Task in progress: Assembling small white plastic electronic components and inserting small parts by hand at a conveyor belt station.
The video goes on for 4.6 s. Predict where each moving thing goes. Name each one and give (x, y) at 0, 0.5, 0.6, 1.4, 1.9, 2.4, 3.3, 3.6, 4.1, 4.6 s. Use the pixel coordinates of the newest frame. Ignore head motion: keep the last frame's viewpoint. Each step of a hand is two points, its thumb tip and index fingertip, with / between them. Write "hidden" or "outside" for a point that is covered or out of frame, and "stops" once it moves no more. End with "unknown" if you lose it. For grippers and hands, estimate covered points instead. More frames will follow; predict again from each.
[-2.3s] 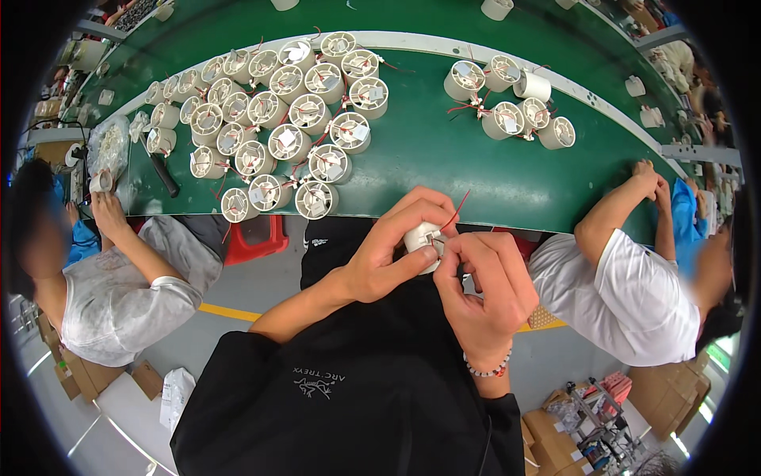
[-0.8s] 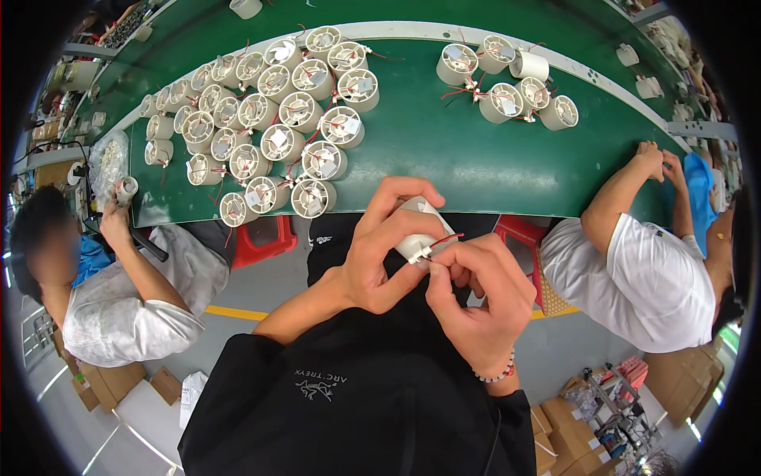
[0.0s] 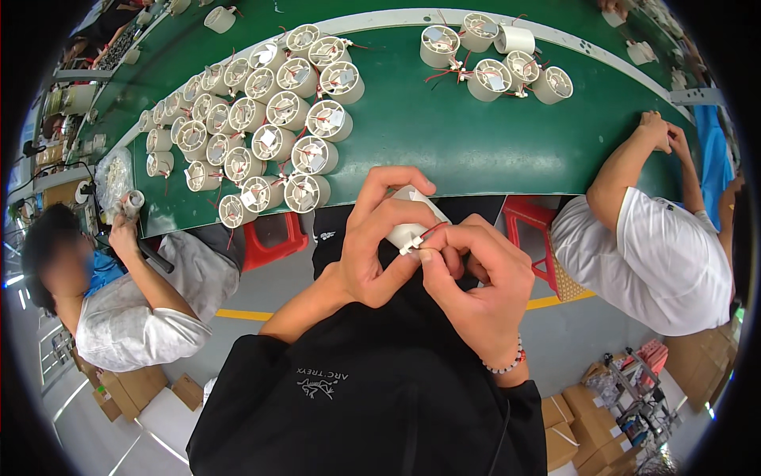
white cylindrical housing with wires: (413, 219) (421, 225) (421, 226) (421, 226) (423, 228) (409, 231) (407, 232) (398, 189) (395, 172) (400, 165)
left hand: (418, 262)/(431, 221) (423, 268)/(429, 221) (424, 267)/(431, 219) (426, 261)/(420, 204) (440, 254)/(438, 198) (430, 247)/(432, 195) (435, 226)/(440, 206) (398, 178)/(423, 161) (381, 171)/(407, 142) (437, 193)/(425, 136)
right hand: (430, 253)/(435, 243) (428, 262)/(432, 253) (427, 258)/(434, 250) (422, 253)/(434, 247) (436, 242)/(441, 232) (444, 222)/(446, 211) (447, 206)/(436, 199) (442, 195)/(456, 187) (421, 198)/(444, 182) (444, 201)/(456, 172)

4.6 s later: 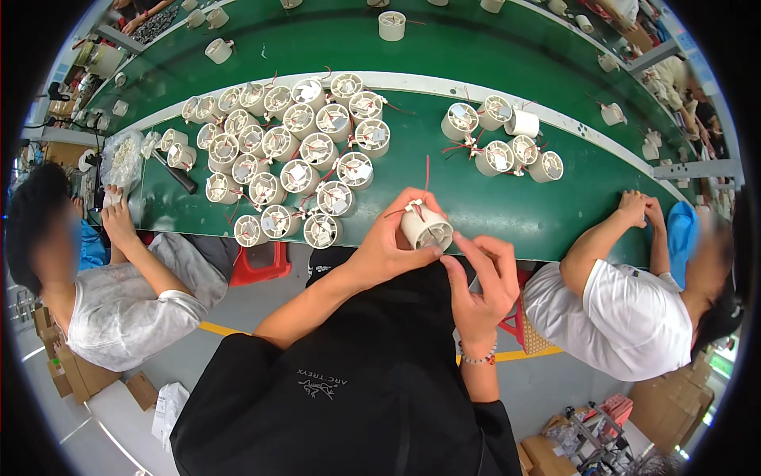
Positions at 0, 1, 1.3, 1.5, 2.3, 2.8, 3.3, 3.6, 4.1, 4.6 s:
white cylindrical housing with wires: (426, 230) (375, 27) (323, 7) (266, 46) stops
white cylindrical housing with wires: (391, 25) (391, 25) (391, 25) (391, 25) (447, 129) (385, 62) (340, 24) stops
white cylindrical housing with wires: (459, 120) (459, 120) (459, 120) (459, 120) (459, 120) (459, 120) (437, 140) (421, 206) (419, 241) (420, 247)
left hand: (440, 252)/(437, 202) (372, 111)/(384, 77) (297, 52)/(305, 45) (312, 21)/outside (404, 162)/(419, 112) (370, 29)/(387, 1) (423, 166)/(448, 129) (421, 233)/(426, 194) (421, 263)/(430, 228) (433, 274)/(430, 229)
right hand: (444, 258)/(459, 238) (484, 140)/(483, 126) (517, 197)/(513, 189) (520, 223)/(518, 215) (470, 133)/(455, 122) (498, 214)/(494, 205) (473, 207)/(471, 193) (462, 215)/(461, 192) (463, 234)/(463, 231) (446, 254)/(457, 230)

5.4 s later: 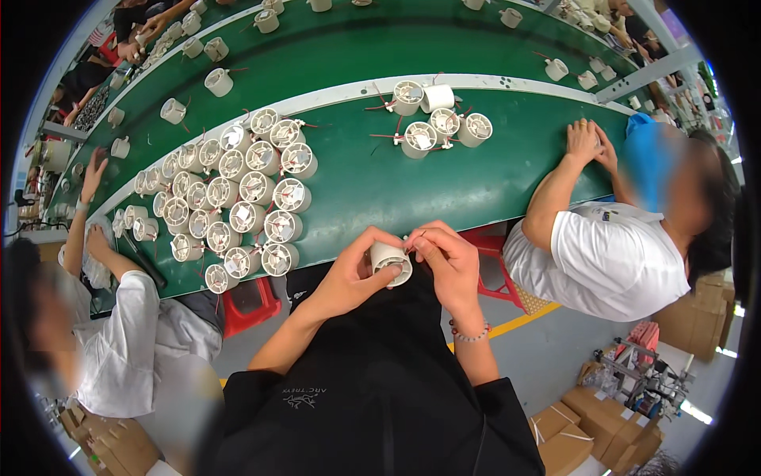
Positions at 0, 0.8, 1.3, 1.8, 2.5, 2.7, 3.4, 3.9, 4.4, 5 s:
left hand: (398, 271)/(399, 245) (407, 262)/(413, 243) (406, 262)/(406, 243) (393, 262)/(388, 242) (394, 275)/(383, 253) (394, 281)/(383, 257) (390, 286)/(386, 262) (392, 278)/(387, 255) (406, 274)/(397, 245) (405, 261)/(398, 225)
right hand: (416, 241)/(408, 243) (417, 244)/(412, 235) (416, 249)/(412, 237) (410, 261)/(413, 249) (406, 273)/(411, 269) (404, 278)/(410, 270) (396, 283)/(404, 274) (404, 272)/(406, 265) (420, 263)/(419, 255) (404, 238)/(398, 235)

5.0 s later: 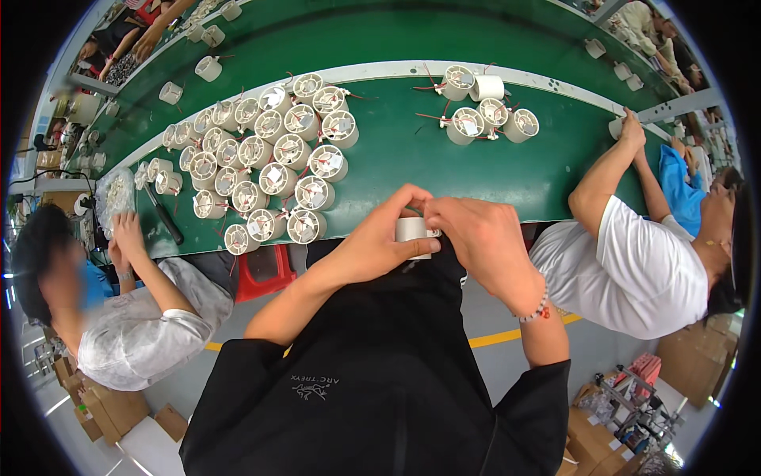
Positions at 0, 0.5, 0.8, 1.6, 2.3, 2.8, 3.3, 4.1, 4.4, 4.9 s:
white cylindrical housing with wires: (414, 237) (409, 217) (394, 195) (388, 190) (289, 47) (237, 61) stops
white cylindrical housing with wires: (465, 126) (465, 126) (465, 126) (465, 126) (465, 126) (465, 126) (446, 145) (417, 176) (413, 191) (411, 220)
left hand: (439, 245)/(436, 207) (407, 188)/(423, 183) (376, 171)/(397, 159) (365, 190)/(380, 160) (288, 52)/(292, 38) (248, 58)/(242, 50) (462, 146)/(464, 107) (415, 196)/(404, 169) (418, 209)/(406, 176) (420, 222)/(425, 185)
right hand: (442, 221)/(436, 216) (432, 181)/(435, 173) (419, 216)/(427, 207) (395, 222)/(415, 203) (518, 382)/(530, 360) (422, 358)/(434, 329) (472, 448)/(481, 424) (432, 180)/(428, 163) (434, 186)/(430, 172) (416, 199)/(412, 187)

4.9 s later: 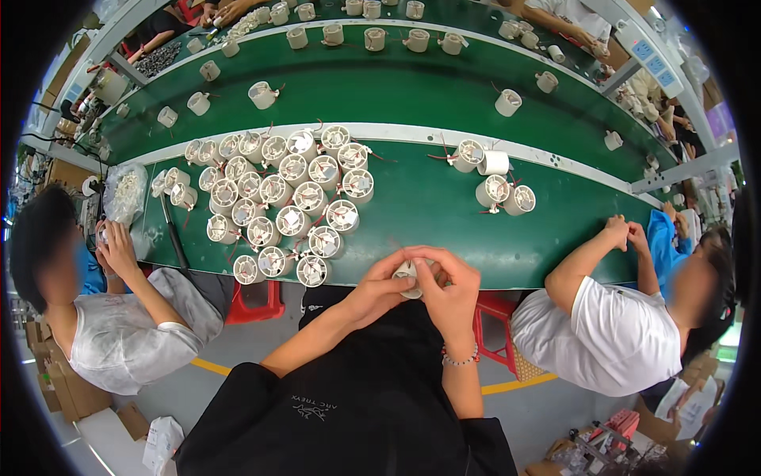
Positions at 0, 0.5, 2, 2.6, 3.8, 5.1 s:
white cylindrical housing with wires: (410, 278) (407, 274) (407, 269) (412, 266) (413, 273) (404, 257)
left hand: (418, 282)/(427, 248) (418, 283)/(424, 249) (407, 280)/(415, 261) (408, 285)/(415, 266) (412, 291)/(421, 253) (402, 255)/(410, 230)
right hand: (418, 261)/(416, 251) (419, 263)/(419, 251) (426, 280)/(430, 262) (419, 281)/(426, 267) (431, 285)/(429, 277) (416, 271)/(422, 270)

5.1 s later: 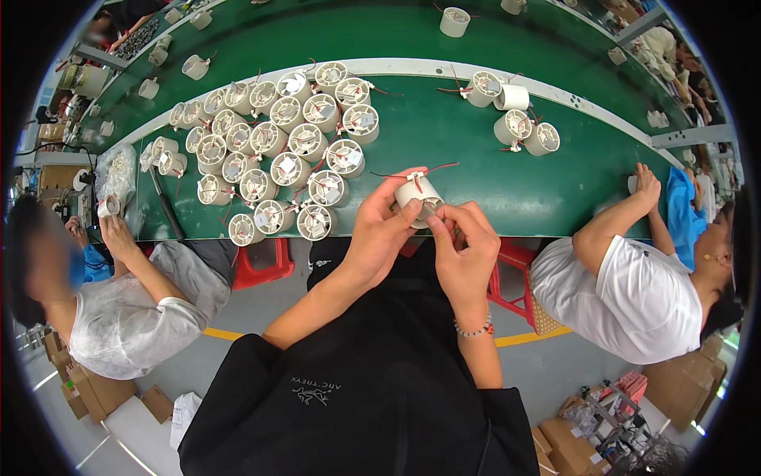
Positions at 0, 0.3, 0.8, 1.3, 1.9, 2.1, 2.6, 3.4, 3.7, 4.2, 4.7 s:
white cylindrical housing with wires: (419, 200) (423, 207) (424, 210) (424, 200) (419, 184) (403, 116) (298, 30) (279, 26) stops
white cylindrical housing with wires: (454, 21) (454, 21) (454, 21) (454, 21) (454, 21) (454, 21) (454, 21) (380, 25) (350, 33) stops
left hand: (416, 198)/(423, 170) (425, 207)/(430, 182) (424, 210)/(426, 184) (418, 196)/(422, 173) (424, 194)/(416, 155) (402, 139)/(401, 95) (290, 36)/(291, 26) (373, 37)/(392, 6) (326, 20)/outside (241, 9)/(241, 4) (204, 32)/(208, 13)
right hand: (432, 216)/(440, 215) (442, 223)/(448, 221) (437, 227)/(442, 227) (435, 220)/(441, 212) (452, 215)/(452, 200) (486, 196)/(485, 183) (480, 192)/(477, 181) (473, 194)/(470, 184) (477, 199)/(473, 187) (481, 201)/(477, 190) (482, 200)/(481, 184)

